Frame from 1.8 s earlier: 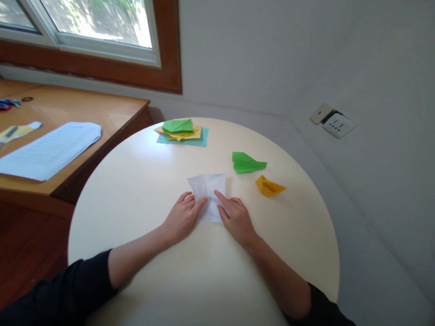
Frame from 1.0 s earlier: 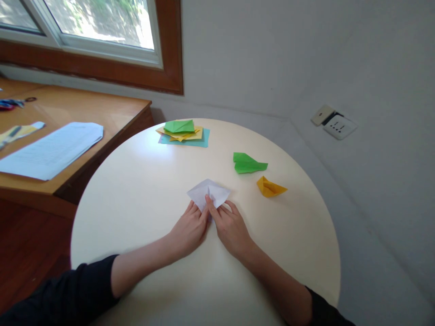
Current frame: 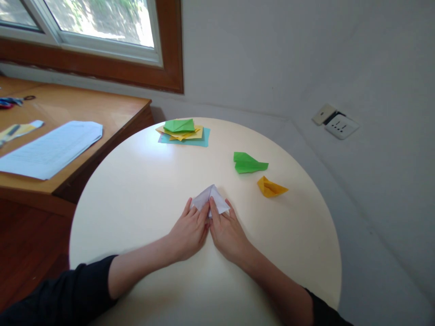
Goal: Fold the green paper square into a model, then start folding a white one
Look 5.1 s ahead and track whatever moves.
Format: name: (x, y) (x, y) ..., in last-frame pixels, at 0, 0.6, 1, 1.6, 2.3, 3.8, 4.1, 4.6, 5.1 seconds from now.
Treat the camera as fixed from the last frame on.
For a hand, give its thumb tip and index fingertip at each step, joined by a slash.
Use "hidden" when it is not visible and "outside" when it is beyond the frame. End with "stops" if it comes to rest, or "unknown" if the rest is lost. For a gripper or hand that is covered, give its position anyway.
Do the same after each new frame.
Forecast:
white origami paper: (211, 199) (211, 199) (202, 201) (200, 202) (206, 204) (213, 208) stops
left hand: (207, 224)/(213, 201) (207, 223)/(215, 200) (196, 203)/(195, 184) (195, 201)/(194, 202) (195, 202)/(204, 192) (203, 217)/(212, 198) (206, 217)/(215, 200) (206, 217)/(215, 197) (206, 218)/(215, 202)
right hand: (212, 219)/(211, 194) (211, 220)/(205, 202) (211, 221)/(202, 202) (211, 220)/(201, 205) (212, 219)/(205, 201) (205, 221)/(203, 201) (205, 222)/(205, 202) (205, 221)/(206, 199) (205, 226)/(203, 207)

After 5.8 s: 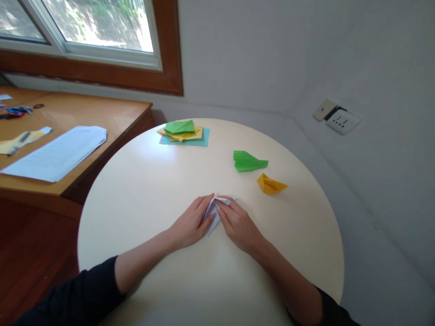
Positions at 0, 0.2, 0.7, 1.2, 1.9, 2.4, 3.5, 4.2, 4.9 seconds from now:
white origami paper: (215, 211) (215, 208) (219, 208) (220, 207) (216, 210) (215, 209) (216, 207) (212, 200) (211, 201)
left hand: (212, 216)/(217, 196) (211, 216)/(216, 194) (217, 222)/(220, 200) (221, 226)/(218, 201) (220, 226)/(221, 204) (217, 225)/(221, 203) (217, 223)/(221, 204) (204, 212)/(211, 203) (199, 210)/(202, 211)
right hand: (219, 209)/(210, 201) (220, 208)/(211, 199) (227, 204)/(222, 207) (240, 196)/(236, 199) (225, 208)/(214, 199) (208, 220)/(209, 195) (212, 215)/(214, 191) (218, 215)/(216, 199) (219, 214)/(217, 199)

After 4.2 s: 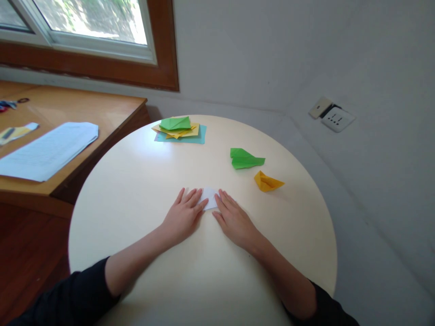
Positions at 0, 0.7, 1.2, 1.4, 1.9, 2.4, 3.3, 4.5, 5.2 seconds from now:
white origami paper: (208, 198) (207, 199) (208, 196) (208, 197) (207, 197) (207, 204) (206, 199) (201, 205) (204, 207)
left hand: (201, 211)/(208, 201) (196, 208)/(198, 210) (193, 203)/(199, 204) (194, 200)/(197, 201) (197, 195)/(195, 193) (195, 192)/(191, 195) (200, 194)/(198, 201) (204, 201)/(201, 199) (207, 203)/(204, 204)
right hand: (214, 213)/(213, 197) (215, 212)/(214, 197) (217, 210)/(214, 197) (220, 207)/(214, 199) (220, 203)/(215, 199) (219, 205)/(215, 203) (210, 210)/(217, 222) (216, 210)/(214, 200) (215, 212)/(211, 207)

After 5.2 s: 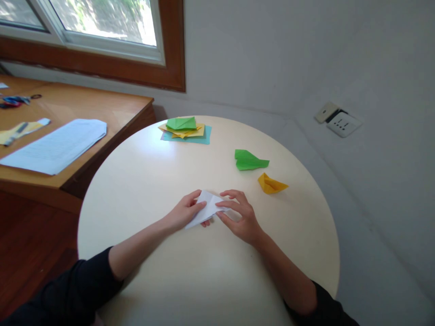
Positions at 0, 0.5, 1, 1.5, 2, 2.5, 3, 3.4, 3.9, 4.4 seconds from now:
white origami paper: (209, 206) (211, 207) (214, 205) (215, 204) (214, 202) (214, 202) (211, 196) (211, 194) stops
left hand: (212, 202)/(208, 203) (214, 209)/(216, 194) (212, 204)/(213, 201) (211, 204)/(207, 208) (207, 204)/(205, 209) (207, 207)/(207, 211) (204, 200)/(203, 190) (207, 199)/(203, 184) (212, 204)/(207, 190) (208, 199)/(202, 187)
right hand: (219, 211)/(216, 207) (220, 207)/(220, 208) (223, 203)/(222, 205) (223, 203)/(223, 204) (221, 204)/(221, 202) (222, 202)/(222, 202) (224, 203)/(221, 196) (229, 204)/(218, 199) (230, 205)/(218, 203) (226, 205)/(215, 200)

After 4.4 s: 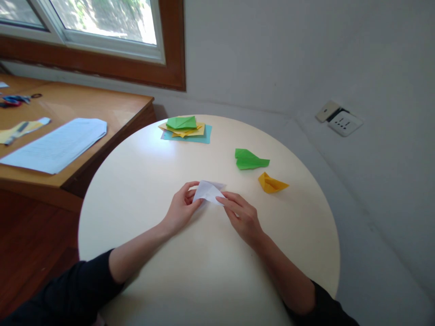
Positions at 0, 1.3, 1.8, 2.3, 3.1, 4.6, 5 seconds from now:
white origami paper: (208, 193) (211, 196) (210, 200) (207, 200) (205, 197) (206, 199) (208, 202)
left hand: (208, 197)/(202, 185) (213, 203)/(211, 194) (211, 203)/(212, 197) (208, 205)/(212, 197) (205, 194)/(210, 192) (209, 201)/(208, 196) (206, 207)/(211, 199)
right hand: (226, 204)/(215, 199) (225, 204)/(218, 194) (219, 212)/(210, 202) (217, 213)/(202, 204) (204, 220)/(196, 205) (219, 207)/(217, 193) (220, 207)/(217, 198)

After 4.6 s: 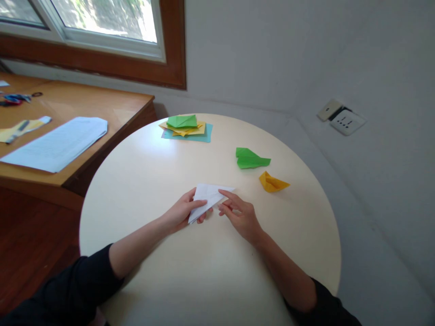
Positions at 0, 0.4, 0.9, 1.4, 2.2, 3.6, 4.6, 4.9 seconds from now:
left hand: (210, 201)/(209, 195) (207, 206)/(212, 198) (210, 204)/(213, 189) (218, 217)/(214, 190) (213, 203)/(215, 204) (207, 207)/(212, 189) (207, 203)/(207, 185) (207, 203)/(206, 180)
right hand: (220, 206)/(217, 192) (221, 206)/(217, 197) (221, 206)/(215, 198) (220, 208)/(213, 203) (220, 204)/(216, 197) (227, 203)/(217, 200) (223, 201)/(219, 199) (226, 201)/(222, 199)

